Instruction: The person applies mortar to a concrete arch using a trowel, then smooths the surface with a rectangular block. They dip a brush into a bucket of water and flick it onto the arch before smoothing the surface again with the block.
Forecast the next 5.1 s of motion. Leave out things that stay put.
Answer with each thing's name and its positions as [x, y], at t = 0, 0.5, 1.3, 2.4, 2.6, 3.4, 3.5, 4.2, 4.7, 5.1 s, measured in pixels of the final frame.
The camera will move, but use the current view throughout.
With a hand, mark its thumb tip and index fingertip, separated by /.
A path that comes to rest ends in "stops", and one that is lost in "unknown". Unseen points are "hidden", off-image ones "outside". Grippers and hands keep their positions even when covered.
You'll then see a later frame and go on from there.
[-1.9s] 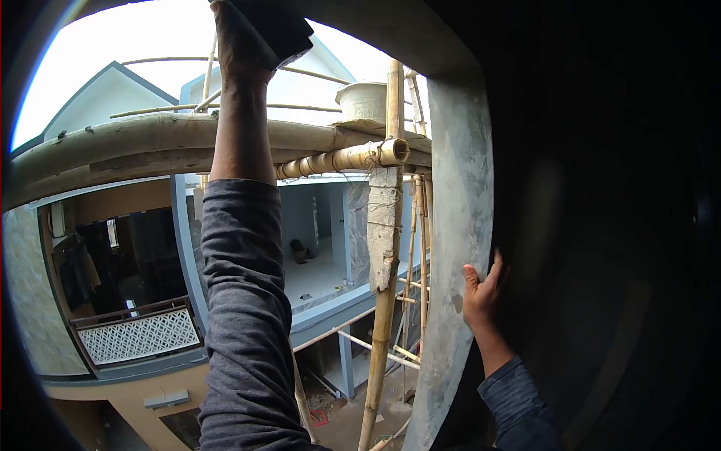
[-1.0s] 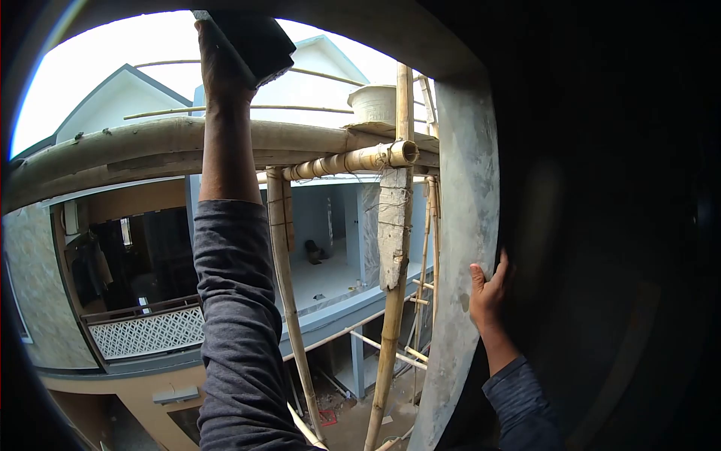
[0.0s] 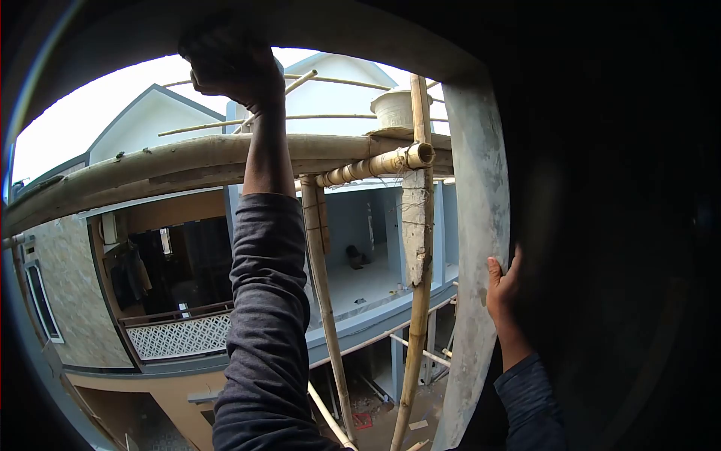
dark gray rectangular sponge block: [223, 47] [276, 52] [420, 69] [410, 344] [419, 430] outside outside outside outside [417, 435]
left hand: [268, 29]/[202, 48] [313, 49]/[255, 43] [432, 80]/[402, 54] [402, 351]/[391, 315] [404, 419]/[423, 405] [415, 354]/[405, 347] [405, 348]/[394, 342] [411, 345]/[397, 336] [425, 380]/[403, 368] [402, 417]/[426, 420]
right hand: [491, 257]/[517, 240] [491, 257]/[518, 239] [492, 258]/[517, 240] [495, 361]/[489, 337] [452, 420]/[428, 424] outside outside outside outside [443, 425]/[419, 428]

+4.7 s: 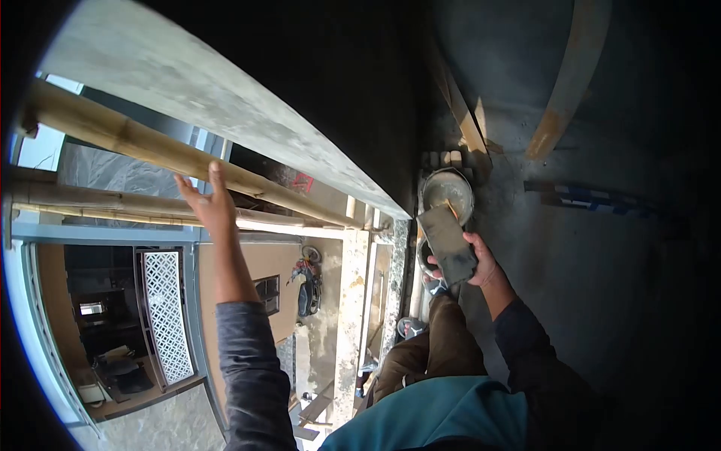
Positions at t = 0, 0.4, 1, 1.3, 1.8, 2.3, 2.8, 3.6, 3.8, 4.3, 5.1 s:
dark gray rectangular sponge block: [447, 244] [270, 314] hidden hidden hidden hidden hidden hidden hidden hidden hidden
left hand: [221, 164]/[191, 176] [210, 320]/[255, 268] unknown
right hand: [467, 231]/[437, 233] [288, 264]/[262, 297] unknown

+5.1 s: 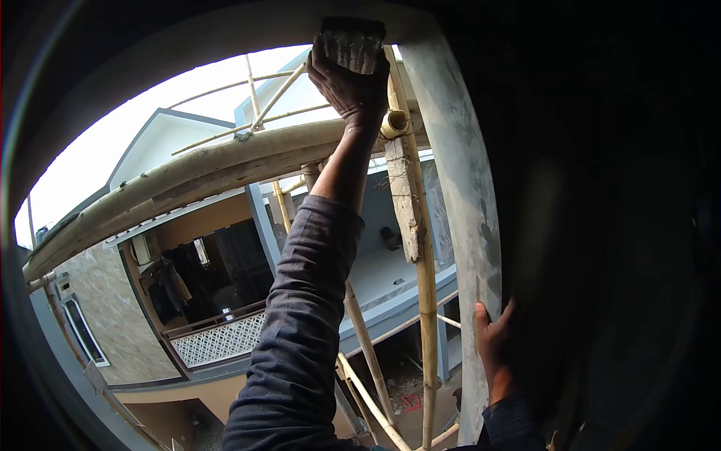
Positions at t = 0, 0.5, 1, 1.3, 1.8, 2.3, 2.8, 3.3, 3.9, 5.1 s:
dark gray rectangular sponge block: [353, 45] [223, 46] [308, 81] [216, 106] [215, 92] [308, 70] [147, 132] [242, 75] [287, 70] [350, 33]
left hand: [377, 52]/[314, 32] [255, 42]/[213, 49] [328, 77]/[265, 82] [183, 109]/[206, 85] [178, 82]/[207, 55] [278, 43]/[302, 42] [121, 129]/[147, 96] [209, 50]/[239, 37] [258, 43]/[290, 34] [373, 38]/[317, 30]

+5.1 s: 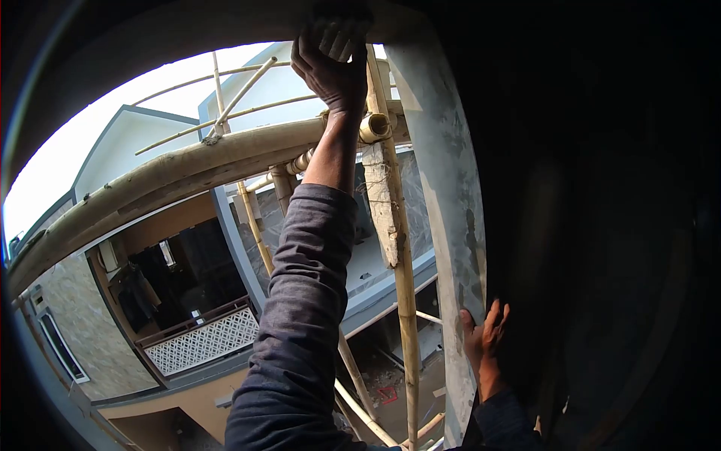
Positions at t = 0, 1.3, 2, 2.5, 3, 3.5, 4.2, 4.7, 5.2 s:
dark gray rectangular sponge block: [340, 30] outside outside outside outside outside [293, 438] [395, 323] [398, 322]
left hand: [363, 37]/[304, 25] outside outside outside outside outside [277, 430]/[303, 426] [382, 322]/[401, 307] [390, 331]/[405, 302]
right hand: [462, 312]/[497, 295] [470, 300]/[511, 284] [457, 306]/[502, 286] [497, 280]/[537, 267] [511, 273]/[544, 269] [473, 290]/[509, 281] [455, 306]/[495, 285] [463, 291]/[487, 269] [469, 290]/[490, 271]

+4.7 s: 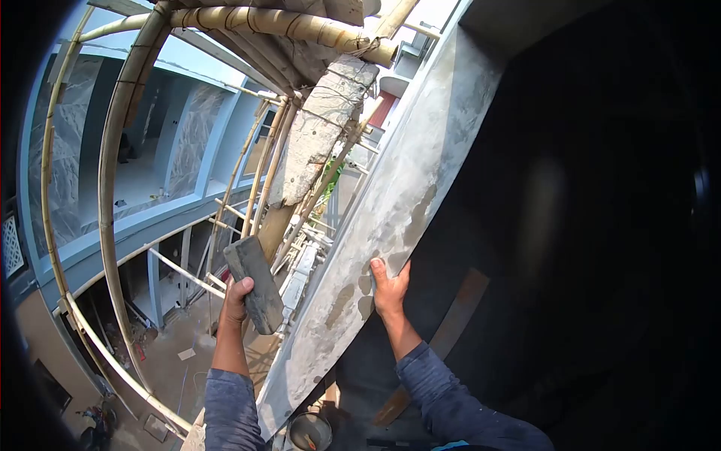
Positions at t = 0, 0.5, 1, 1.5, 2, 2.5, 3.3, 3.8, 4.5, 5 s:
dark gray rectangular sponge block: [255, 284] [272, 287] [275, 287] [275, 291] [279, 293] [280, 299] [275, 286] [272, 285] [253, 277] hidden
left hand: [246, 281]/[256, 263] [260, 296]/[257, 256] [262, 295]/[254, 255] [263, 295]/[250, 251] [272, 299]/[249, 250] [277, 300]/[248, 251] [275, 300]/[246, 250] [276, 297]/[251, 254] [272, 282]/[265, 267] unknown

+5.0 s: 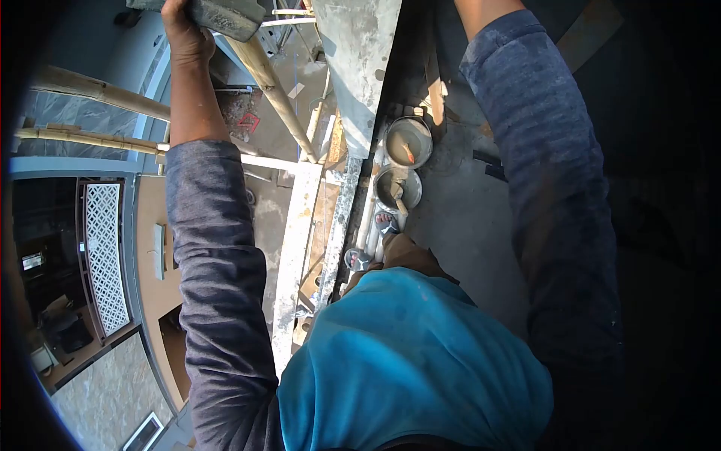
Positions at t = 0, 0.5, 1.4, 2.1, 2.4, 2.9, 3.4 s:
dark gray rectangular sponge block: hidden hidden [407, 209] [392, 188] [392, 188] [392, 188] hidden
orange-handled paint brush: [409, 153] [409, 153] [409, 153] [409, 145] [408, 151] [420, 166] [352, 166]

